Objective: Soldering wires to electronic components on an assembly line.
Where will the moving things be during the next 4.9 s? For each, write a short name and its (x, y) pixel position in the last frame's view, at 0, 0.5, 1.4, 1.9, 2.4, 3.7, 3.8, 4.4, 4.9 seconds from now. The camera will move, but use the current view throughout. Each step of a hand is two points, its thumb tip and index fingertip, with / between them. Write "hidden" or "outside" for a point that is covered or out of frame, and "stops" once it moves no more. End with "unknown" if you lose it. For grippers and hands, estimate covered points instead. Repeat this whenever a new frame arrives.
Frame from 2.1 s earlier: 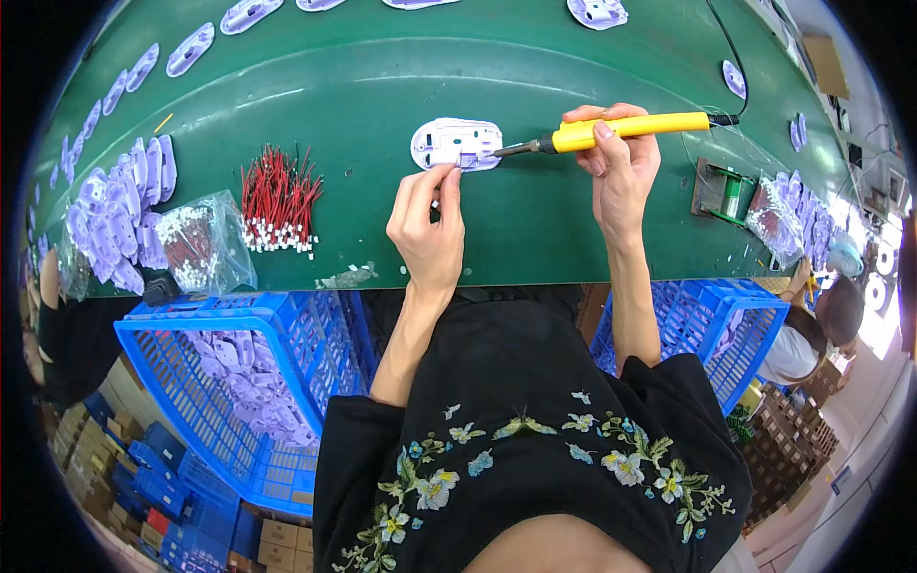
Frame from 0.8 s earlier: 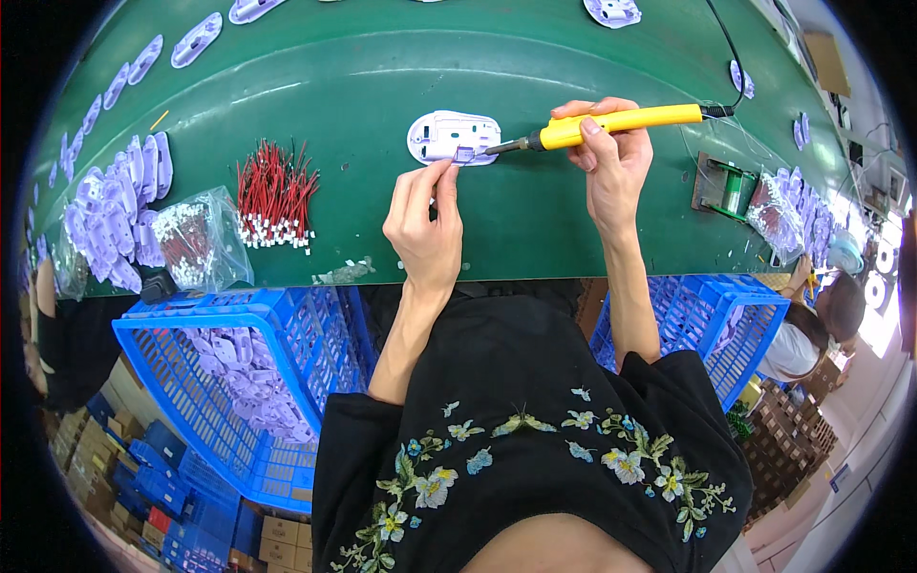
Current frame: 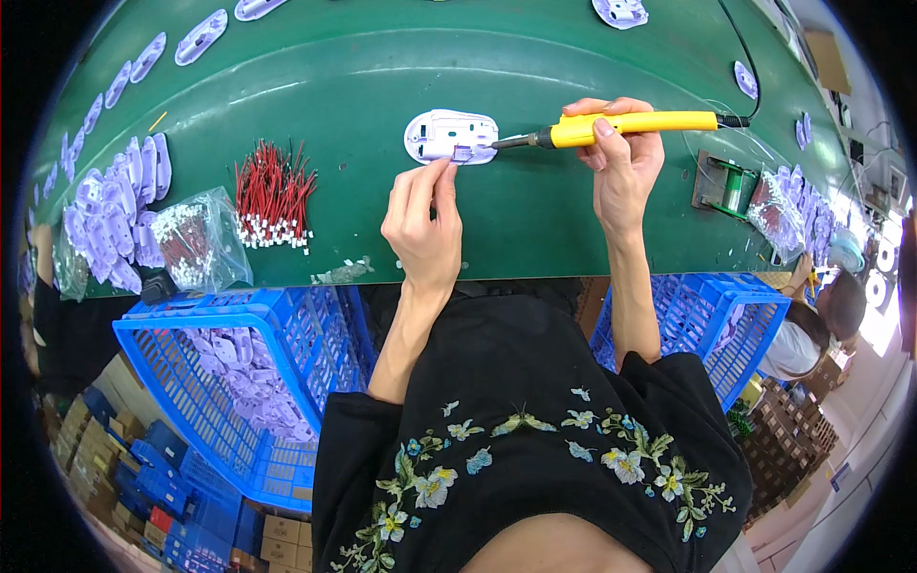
yellow soldering iron: (612, 127) (598, 128) (598, 127) (613, 128) (620, 128) (514, 82) (514, 82) (517, 85) (511, 93)
lavender mouse shell: (451, 138) (451, 138) (451, 138) (451, 138) (451, 138) (426, 159) stops
left hand: (447, 169)/(443, 162) (450, 171)/(446, 161) (447, 170)/(442, 159) (445, 168)/(444, 160) (451, 168)/(446, 160) (401, 170)/(392, 170) stops
right hand: (598, 119)/(610, 106) (581, 122)/(594, 107) (579, 120)/(593, 107) (599, 119)/(610, 108) (608, 120)/(621, 109) (508, 69)/(512, 60) (507, 69)/(511, 60) (510, 74)/(515, 66) (500, 82)/(512, 71)

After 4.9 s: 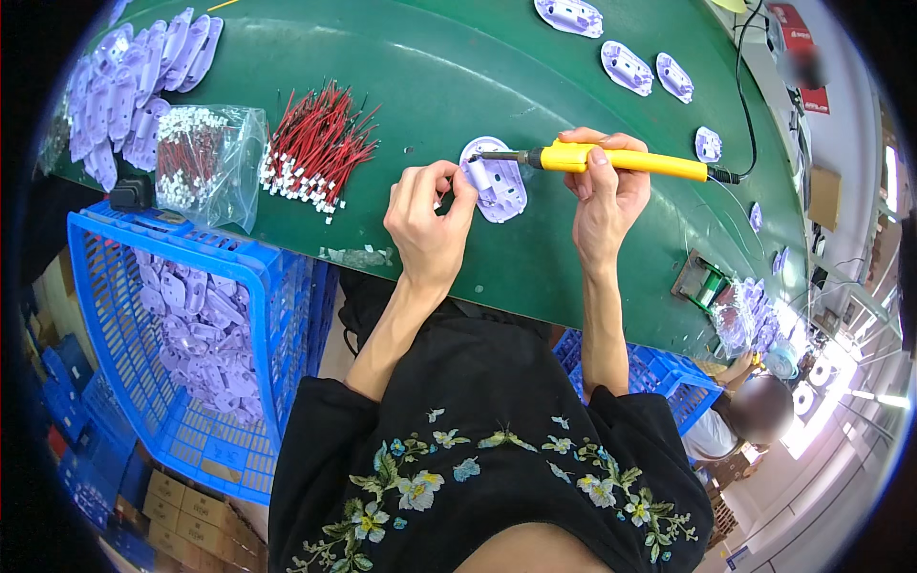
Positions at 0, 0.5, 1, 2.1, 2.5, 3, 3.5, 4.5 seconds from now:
yellow soldering iron: (599, 159) (622, 168) (669, 222) (826, 233) (837, 275) (816, 210) (723, 193) (639, 205)
lavender mouse shell: hidden hidden hidden (775, 147) (707, 93) (570, 174) (529, 169) (529, 169)
left hand: (456, 176)/(452, 171) (456, 177)/(452, 173) (455, 179)/(449, 174) (156, 319)/(141, 316) (633, 90)/(646, 73) (511, 192)/(527, 169) (353, 160)/(343, 146) (487, 214)/(487, 201)
right hand: (596, 147)/(606, 141) (620, 161)/(633, 151) (664, 224)/(682, 205) (837, 240)/(838, 220) (849, 292)/(849, 260) (838, 232)/(834, 206) (741, 193)/(735, 171) (658, 205)/(646, 182)

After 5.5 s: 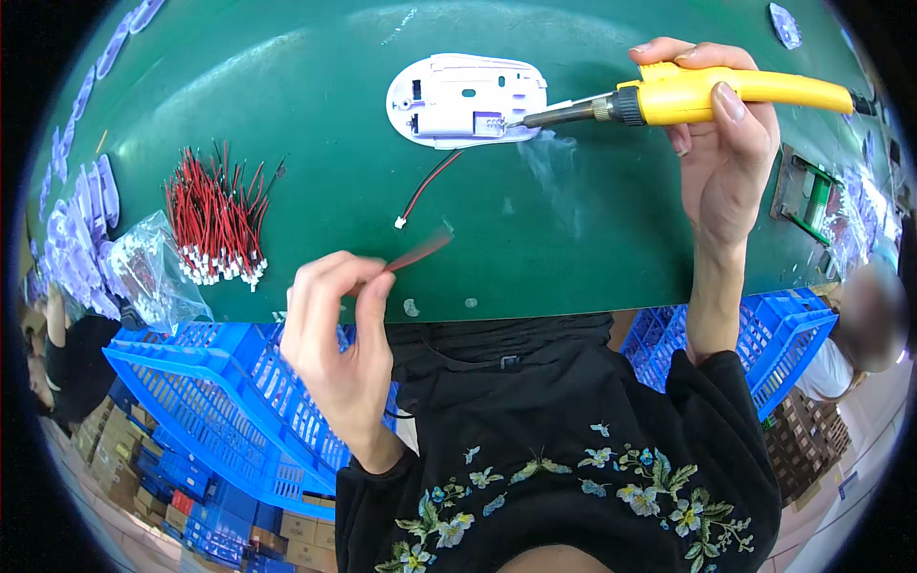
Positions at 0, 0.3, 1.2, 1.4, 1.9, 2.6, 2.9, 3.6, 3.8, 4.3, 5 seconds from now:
yellow soldering iron: (688, 96) (689, 96) (696, 97) (697, 95) (694, 96) (723, 95) (715, 93) outside outside outside outside
lavender mouse shell: (467, 100) (467, 100) (467, 100) (467, 100) (467, 100) (467, 100) (467, 100) (433, 112) stops
red and black wire with white plug: (405, 259) (460, 221) (475, 169) (472, 165) (472, 158) (472, 159) (473, 155) (380, 149) (381, 143) stops
left hand: (375, 272)/(369, 267) (438, 236)/(432, 226) (461, 189)/(450, 181) (462, 181)/(449, 177) (464, 176)/(449, 173) (462, 176)/(449, 172) (461, 172)/(450, 170) (391, 161)/(368, 164) (393, 155)/(366, 161) (393, 154)/(366, 159) (378, 156)/(367, 165)
right hand: (730, 93)/(678, 53) (729, 98)/(681, 56) (740, 92)/(687, 58) (745, 92)/(692, 57) (740, 92)/(689, 57) (773, 100)/(720, 54) (776, 96)/(720, 52) outside outside outside outside

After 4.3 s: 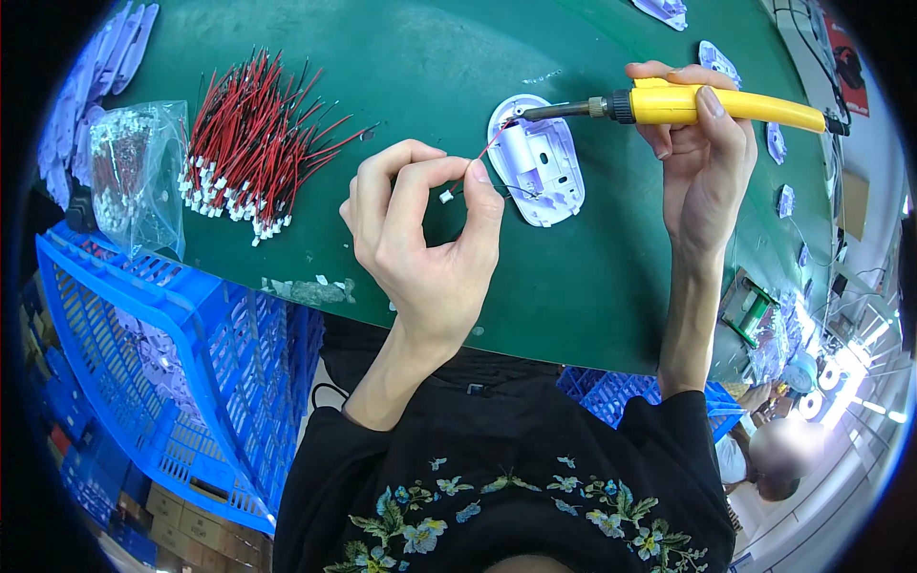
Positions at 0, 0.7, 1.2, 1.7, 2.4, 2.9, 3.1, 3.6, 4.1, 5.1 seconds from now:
yellow soldering iron: (673, 105) (675, 113) (746, 128) (692, 117) (697, 118) (769, 147) (811, 183) (797, 263) (787, 260) (795, 283)
lavender mouse shell: (536, 160) (536, 160) (536, 160) (536, 160) (536, 160) (536, 159) (536, 157) (124, 410) hidden hidden
red and black wire with white plug: (486, 199) (486, 199) (486, 199) (486, 199) (486, 199) (486, 199) (486, 199) (486, 199) (486, 199) (485, 236)
right hand: (705, 90)/(672, 70) (700, 100)/(675, 74) (776, 132)/(741, 89) (702, 102)/(674, 77) (718, 108)/(688, 81) (810, 164)/(779, 114) (850, 217)/(833, 162) (813, 272)/(809, 244) (803, 278)/(798, 243) (807, 294)/(806, 267)

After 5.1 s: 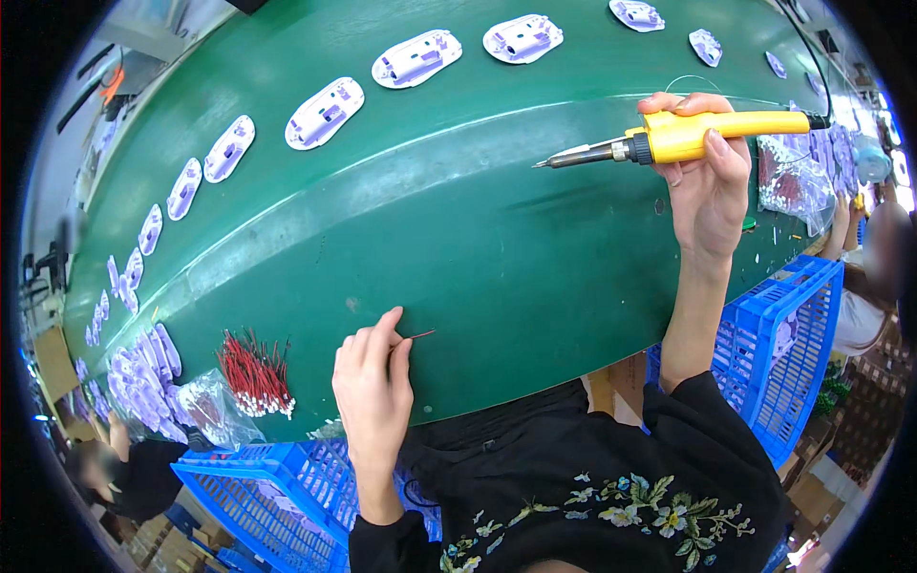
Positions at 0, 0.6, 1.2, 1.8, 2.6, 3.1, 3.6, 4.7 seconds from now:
yellow soldering iron: (685, 138) (725, 199) (600, 199) (515, 238) (497, 253) (492, 270) (492, 270) (462, 208)
lavender mouse shell: (521, 39) (533, 39) (389, 300) (387, 304) (388, 303) (387, 303) (387, 304) (372, 323)
red and black wire with white plug: (411, 338) hidden hidden (415, 346) (422, 345) (421, 344) (419, 342) (387, 337)
left hand: (403, 339)/(401, 327) (537, 48)/(522, 37) (375, 325)/(369, 314) (410, 348)/(399, 351) (413, 348)/(403, 349) (412, 347)/(402, 348) (411, 346)/(401, 347) (376, 349)/(364, 347)
right hand: (713, 132)/(682, 104) (771, 213)/(713, 157) (642, 204)/(579, 145) (533, 219)/(499, 204) (512, 233)/(481, 218) (508, 259)/(478, 230) (508, 259)/(479, 229) (479, 173)/(433, 177)

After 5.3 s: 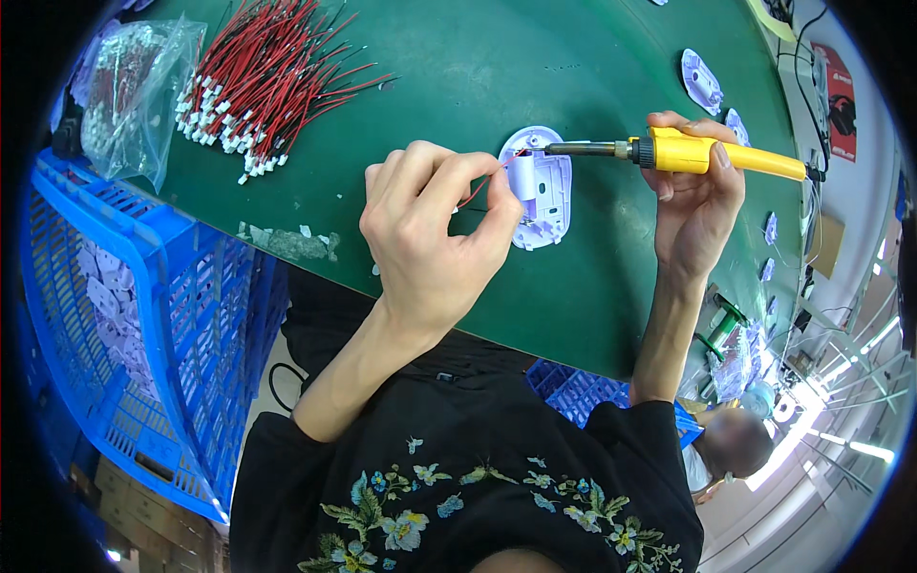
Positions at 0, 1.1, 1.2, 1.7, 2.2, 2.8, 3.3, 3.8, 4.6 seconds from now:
yellow soldering iron: (683, 153) (679, 161) (681, 161) (678, 166) (745, 213) (746, 260) (743, 274) (732, 268) (705, 244)
lavender mouse shell: (534, 188) (538, 188) (538, 188) (538, 188) (540, 186) (480, 212) hidden hidden hidden
lavender mouse shell: hidden hidden hidden hidden hidden outside outside outside (564, 162)
left hand: (490, 179)/(492, 173) (498, 182)/(492, 182) (495, 182)/(491, 179) (496, 179)/(489, 183) (491, 180)/(491, 174) (393, 253)/(398, 232) (72, 326)/(52, 327) outside (327, 179)/(338, 135)
right hand: (720, 146)/(688, 124) (709, 156)/(686, 130) (709, 158)/(686, 129) (706, 160)/(686, 131) (771, 227)/(754, 180) (767, 276)/(758, 243) (760, 289)/(750, 250) (730, 282)/(732, 240) (729, 251)/(713, 218)

